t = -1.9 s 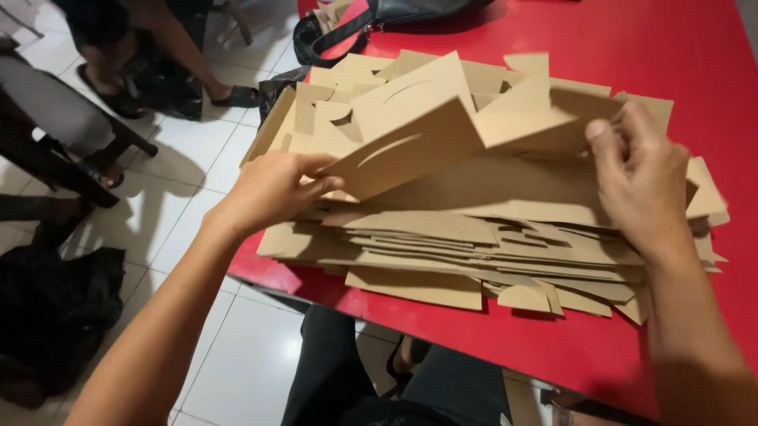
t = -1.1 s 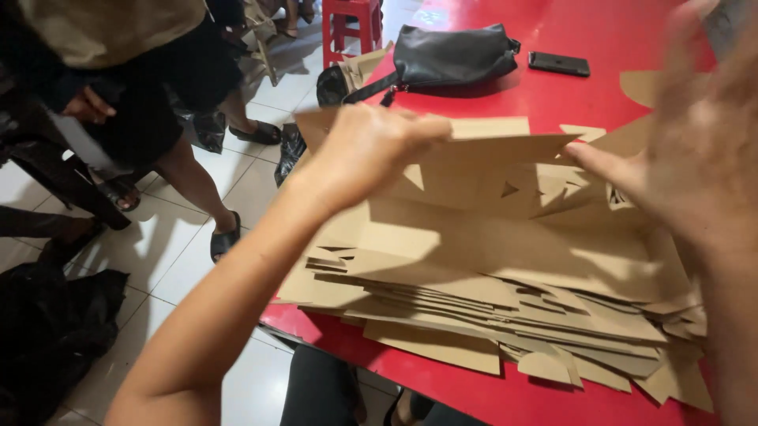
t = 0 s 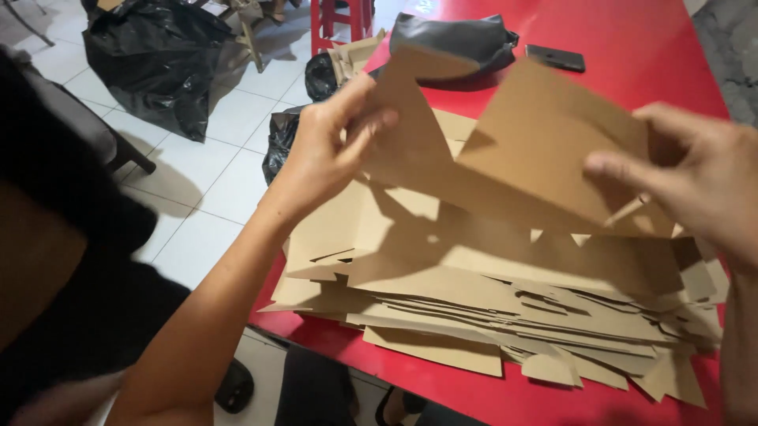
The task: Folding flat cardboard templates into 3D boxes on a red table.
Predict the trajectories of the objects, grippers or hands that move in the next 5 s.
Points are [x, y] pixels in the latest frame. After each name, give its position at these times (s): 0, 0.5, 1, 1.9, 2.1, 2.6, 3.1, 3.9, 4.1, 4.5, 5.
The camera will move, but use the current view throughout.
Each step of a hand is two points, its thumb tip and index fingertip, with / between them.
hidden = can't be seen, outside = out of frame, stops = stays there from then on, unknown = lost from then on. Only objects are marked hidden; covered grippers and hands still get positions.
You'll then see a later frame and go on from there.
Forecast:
brown cardboard box template: [521, 160] [494, 199] [458, 222] [469, 230] [471, 230] [453, 242] [454, 241] [441, 245] [441, 245] [446, 244] [448, 247]
left hand: [388, 116]/[402, 87] [392, 157]/[347, 166] [389, 197]/[362, 213] [387, 148]/[388, 174] [382, 144]/[390, 168] [404, 180]/[389, 192] [410, 189]/[395, 213] [407, 205]/[401, 227] [404, 216]/[408, 231] [421, 225]/[422, 237] [401, 221]/[418, 229]
right hand: [592, 158]/[604, 138] [538, 201]/[537, 189] [493, 215]/[497, 227] [525, 227]/[526, 231] [519, 213]/[511, 227] [499, 241]/[486, 223] [485, 252]/[485, 256] [461, 276]/[459, 266] [460, 276]/[460, 269] stops

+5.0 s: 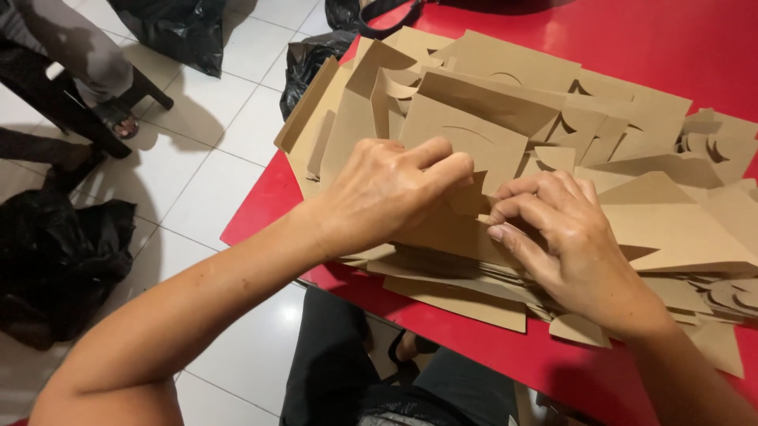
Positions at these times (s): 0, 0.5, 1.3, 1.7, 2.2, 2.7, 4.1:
brown cardboard box template: [480, 195] [476, 190] [484, 183] [489, 182] [473, 184] [460, 206] [470, 177]
left hand: [427, 164]/[447, 173] [442, 182]/[439, 188] [459, 200]/[481, 184] [459, 160]/[441, 161] [438, 180]/[439, 174] [447, 185]/[429, 214] [438, 207]/[450, 195]
right hand: [491, 230]/[494, 223] [488, 229]/[490, 231] [502, 211]/[490, 190] [521, 205]/[521, 208] [505, 205]/[505, 205] [472, 230]/[478, 210] [481, 216]/[473, 218]

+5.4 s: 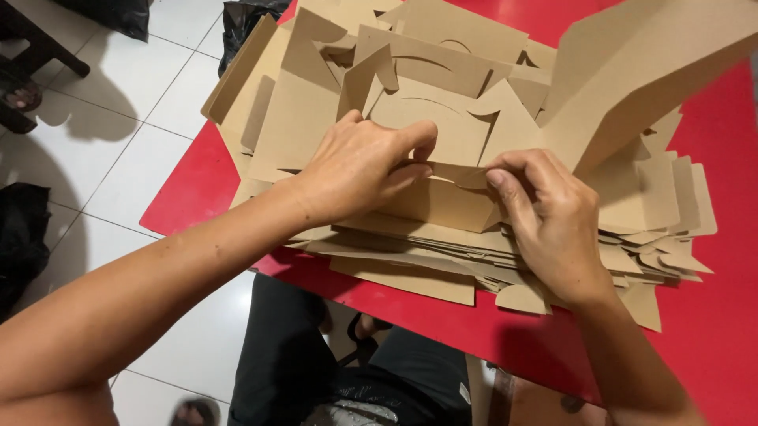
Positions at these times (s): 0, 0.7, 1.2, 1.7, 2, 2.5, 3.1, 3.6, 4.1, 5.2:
brown cardboard box template: [486, 148] [487, 146] [487, 143] [483, 138] [472, 136] [497, 159] [545, 214] [515, 170] [521, 193] [508, 163]
left hand: [425, 171]/[414, 157] [440, 177]/[437, 170] [442, 176]/[446, 172] [442, 186]/[444, 179] [452, 200]/[444, 187] [346, 101]/[370, 55] [439, 226]/[440, 176] [411, 169]/[418, 151] [478, 190]/[418, 178] [463, 147]/[409, 159]
right hand: [496, 174]/[492, 176] [473, 185]/[470, 180] [491, 187]/[478, 175] [489, 201]/[477, 189] [482, 215]/[474, 200] [539, 224]/[525, 221] [512, 194]/[502, 174] [610, 181]/[582, 163] [611, 224]/[603, 192] [692, 166]/[684, 170]

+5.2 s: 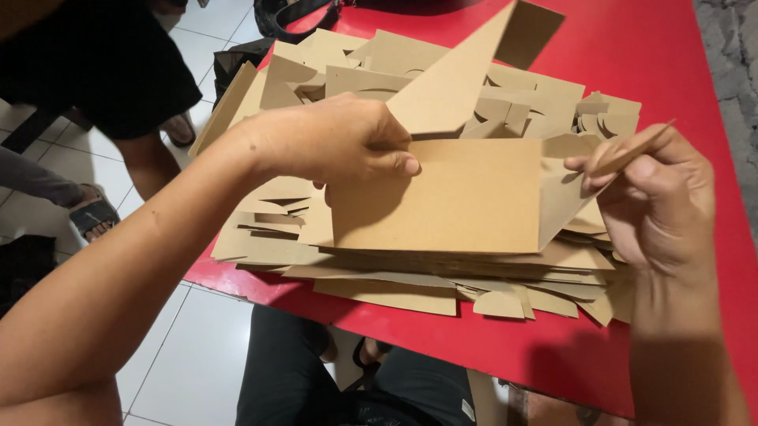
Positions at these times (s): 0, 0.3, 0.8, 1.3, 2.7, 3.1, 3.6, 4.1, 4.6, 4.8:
brown cardboard box template: [456, 178] [459, 198] [486, 200] [486, 212] [464, 239] [459, 234] [459, 224] [473, 221] [469, 232] [467, 225]
left hand: [413, 167]/[365, 182] [442, 170]/[376, 161] [439, 181]/[453, 164] [427, 206]/[439, 182] [446, 191]/[431, 196] [432, 155]/[451, 167] [419, 178]/[455, 151] [399, 158]/[432, 143] [403, 228]/[441, 182] [425, 216]/[423, 184]
right hand: [620, 166]/[616, 170] [558, 167]/[574, 161] [543, 184]/[570, 186] [534, 197]/[558, 203] [495, 237]/[496, 213] [504, 239]/[504, 233] [513, 242]/[506, 226] [540, 222]/[527, 197] [536, 210]/[513, 202] [537, 209]/[522, 213]

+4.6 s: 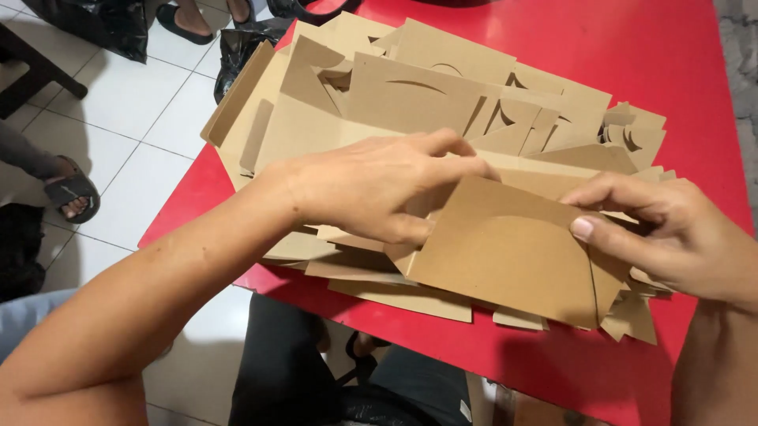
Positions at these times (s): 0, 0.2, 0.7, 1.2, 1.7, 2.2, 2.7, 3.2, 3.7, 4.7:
brown cardboard box template: [509, 243] [508, 236] [508, 229] [516, 212] [503, 238] [498, 246] [499, 255] [495, 261] [482, 258] [513, 234]
left hand: [443, 235]/[485, 188] [467, 223]/[466, 189] [479, 180]/[461, 177] [423, 118]/[424, 128] [477, 178]/[431, 175] [478, 156]/[442, 163] [511, 199]/[471, 195] [494, 212]/[486, 215] [477, 246]/[472, 238] [508, 248]/[463, 173]
right hand: [581, 226]/[555, 215] [583, 224]/[564, 227] [588, 228]/[573, 224] [591, 207]/[578, 206] [548, 244]/[555, 235] [521, 255]/[530, 224] [527, 244]/[506, 237] [532, 240]/[525, 234] [519, 251]/[514, 240] [566, 292]/[556, 247]

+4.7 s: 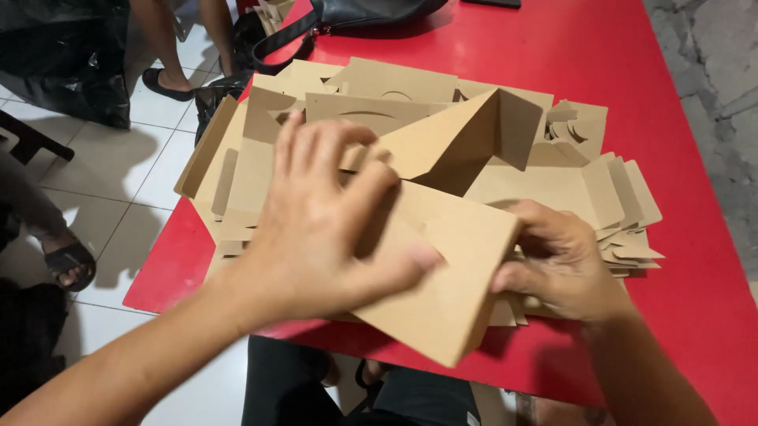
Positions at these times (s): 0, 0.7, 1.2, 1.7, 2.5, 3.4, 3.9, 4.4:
brown cardboard box template: [438, 237] [365, 244] [385, 222] [448, 217] [436, 209] [400, 207] [395, 208] [412, 216]
left hand: [425, 250]/[381, 190] [233, 417]/[291, 239] [86, 347]/[251, 179] [398, 184]/[392, 137] [424, 119]/[417, 119] [399, 143]/[426, 116] [391, 152]/[401, 138] [432, 269]/[337, 150]
right hand: [498, 282]/[487, 242] [521, 129]/[545, 100] [642, 56]/[646, 85] [663, 54]/[674, 93] [518, 170]/[521, 109] [482, 201]/[525, 95] [497, 199]/[450, 185] [503, 185]/[474, 162]

